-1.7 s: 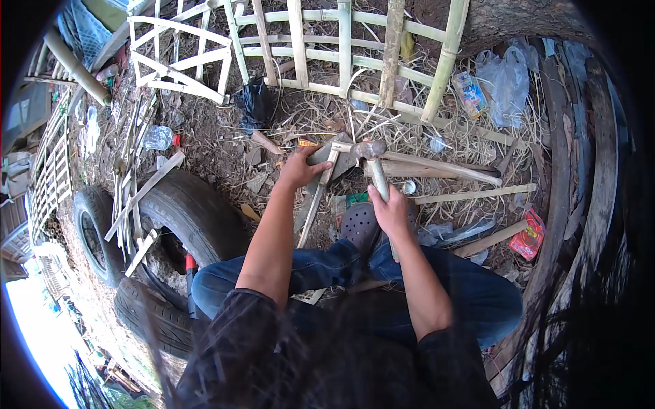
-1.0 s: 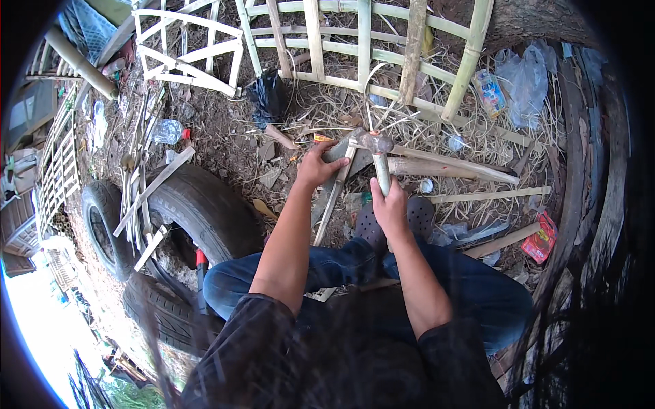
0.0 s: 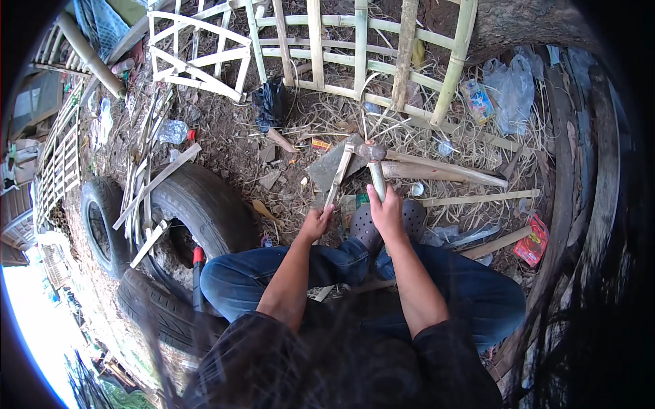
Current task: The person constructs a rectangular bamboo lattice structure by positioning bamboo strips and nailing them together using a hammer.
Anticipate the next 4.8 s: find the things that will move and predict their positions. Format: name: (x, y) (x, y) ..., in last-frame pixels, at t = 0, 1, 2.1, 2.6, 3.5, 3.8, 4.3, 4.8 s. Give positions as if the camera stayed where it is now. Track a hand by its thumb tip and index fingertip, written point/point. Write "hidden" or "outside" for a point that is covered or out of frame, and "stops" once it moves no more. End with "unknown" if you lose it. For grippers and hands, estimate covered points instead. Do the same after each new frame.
hammer with wooden handle: (377, 177) (375, 165) (382, 175) (387, 168) (369, 172) (376, 177) (385, 173) (396, 177)
V-shaped pair of joined bamboo strips: (346, 157) (353, 156) (352, 157) (354, 154) (349, 157) (353, 153) (354, 155) (361, 152)
right hand: (370, 185)/(378, 187) (369, 177)/(379, 183) (370, 178)/(380, 181) (373, 176)/(383, 176) (364, 181)/(375, 181) (370, 185)/(380, 183) (376, 178)/(386, 179) (383, 181)/(393, 178)

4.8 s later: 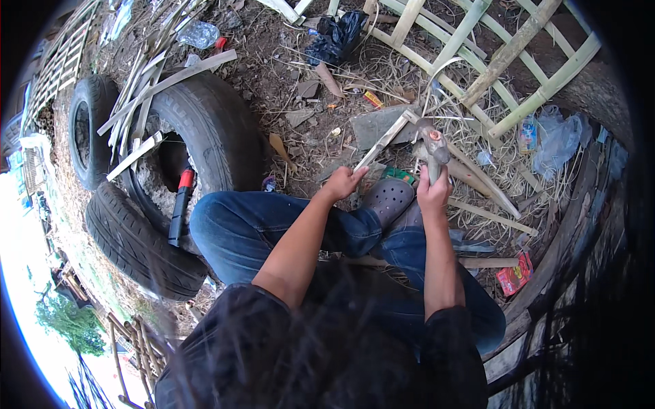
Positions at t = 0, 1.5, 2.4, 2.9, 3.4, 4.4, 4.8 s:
hammer with wooden handle: (434, 165) (425, 143) (448, 150) (426, 143) (431, 151) (510, 299) (500, 350)
V-shaped pair of joined bamboo strips: (399, 124) (396, 123) (402, 123) (400, 125) (402, 123) (446, 254) (436, 300)
left hand: (364, 169)/(350, 188) (367, 170)/(352, 189) (367, 170)/(352, 188) (366, 168)/(351, 186) (366, 169)/(352, 186) (355, 232)/(353, 218) (340, 262)/(337, 249)
right hand: (420, 164)/(430, 164) (420, 155)/(429, 152) (437, 156)/(444, 157) (420, 154)/(429, 156) (423, 159)/(432, 161) (499, 300)/(491, 294) (485, 356)/(481, 338)

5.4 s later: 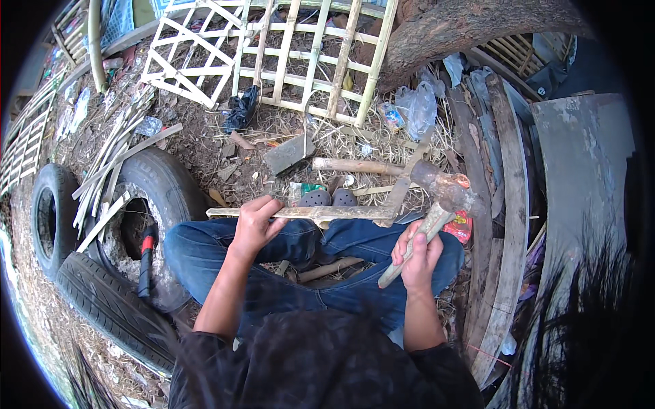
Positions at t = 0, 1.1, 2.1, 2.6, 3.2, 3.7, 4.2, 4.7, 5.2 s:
hammer with wooden handle: (434, 220) (435, 215) (444, 226) (449, 236) (444, 236) (444, 261) (426, 268) stops
V-shaped pair of joined bamboo strips: (370, 213) (316, 104) (370, 90) (393, 35) (403, 28) (410, 105) (401, 172) (394, 125) (338, 38)
left hand: (287, 217)/(279, 208) (278, 169)/(276, 180) (291, 139)/(281, 145) (305, 98)/(295, 115) (308, 89)/(291, 115) (301, 121)/(283, 113) (311, 159)/(299, 142) (314, 150)/(302, 147) (301, 106)/(306, 131)
right hand: (421, 231)/(410, 234) (416, 224)/(409, 231) (416, 231)/(417, 237) (429, 238)/(430, 243) (426, 238)/(430, 242) (433, 270)/(438, 274) (418, 277)/(425, 284) stops

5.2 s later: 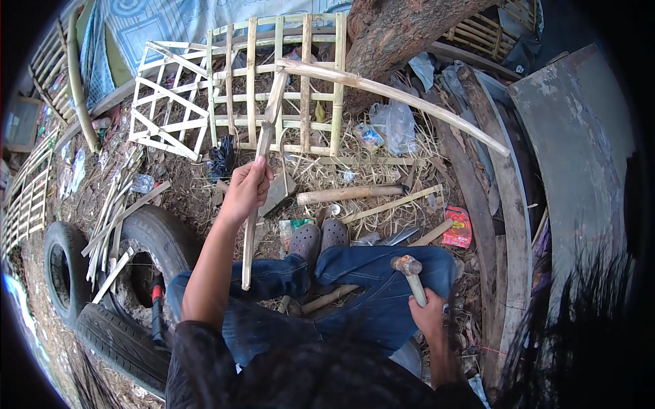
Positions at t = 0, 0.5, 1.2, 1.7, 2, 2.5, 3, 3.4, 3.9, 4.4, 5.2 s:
hammer with wooden handle: (417, 286) (415, 287) (450, 294) (477, 279) (484, 281) (465, 275) (440, 285) (428, 286) (415, 289) (422, 278) (417, 280)
V-shaped pair of joined bamboo strips: (279, 82) (280, 111) (225, 122) (237, 162) (235, 154) (262, 92) (290, 57) (305, 44) (333, 28) (417, 48) (391, 141)
left hand: (258, 157)/(269, 179) (259, 165)/(263, 185) (186, 201)/(187, 227) (201, 223)/(197, 247) (201, 218)/(198, 242) (222, 166)/(219, 195) (237, 136)/(233, 169) (250, 123)/(244, 156) (273, 101)/(261, 137) (325, 54)/(274, 84) (331, 137)/(297, 120)
right hand: (413, 297)/(419, 301) (411, 296)/(420, 299) (433, 294)/(434, 299) (465, 272)/(464, 265) (468, 273)/(470, 274) (446, 276)/(449, 279) (423, 287)/(427, 287) (408, 293)/(413, 291) (397, 298)/(402, 296) (403, 288)/(410, 290) (399, 291)/(407, 292)

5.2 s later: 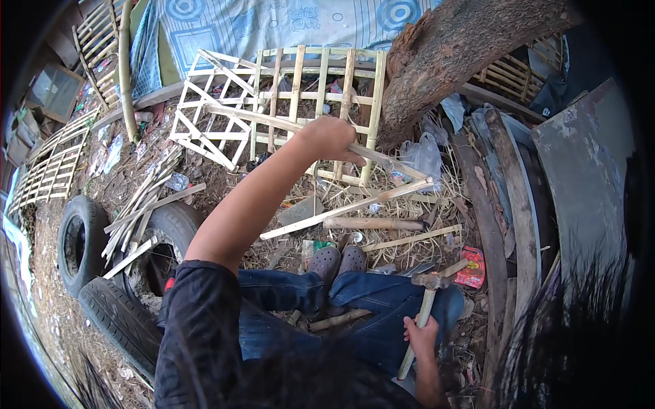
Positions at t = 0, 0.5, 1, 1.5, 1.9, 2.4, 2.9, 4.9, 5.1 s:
V-shaped pair of joined bamboo strips: (414, 175) (369, 177) (362, 209) (353, 210) stops
single flat bamboo strip: (412, 238) (412, 238) (412, 238) (412, 238) (412, 238) (412, 238) (412, 238) (354, 197) (342, 189)
left hand: (362, 165)/(333, 146) (319, 173)/(311, 168) (321, 208)/(314, 202) (314, 209)/(315, 192) (291, 244)/(287, 230) (396, 368)/(422, 361) (389, 233)/(393, 231) (351, 250)/(357, 243) (339, 253)/(344, 247)

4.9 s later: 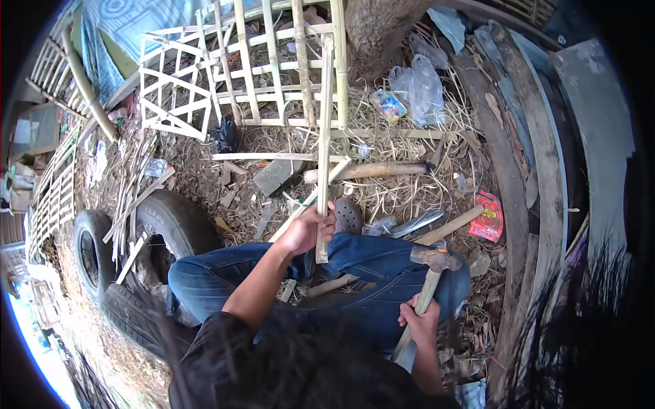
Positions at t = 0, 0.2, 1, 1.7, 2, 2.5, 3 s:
single flat bamboo strip: (324, 148) (306, 142) (258, 166) (226, 180) (219, 181) (246, 195) (256, 181)
left hand: (324, 218)/(332, 207) (306, 228)/(312, 219) (245, 229)/(257, 227) (228, 212)/(235, 218) (226, 212)/(238, 224) (257, 213)/(268, 224) (274, 216)/(286, 223)
right hand: (401, 305)/(411, 303) (401, 302)/(410, 301) (412, 298)/(419, 297) (412, 296)/(419, 294) (411, 297)/(418, 295) stops

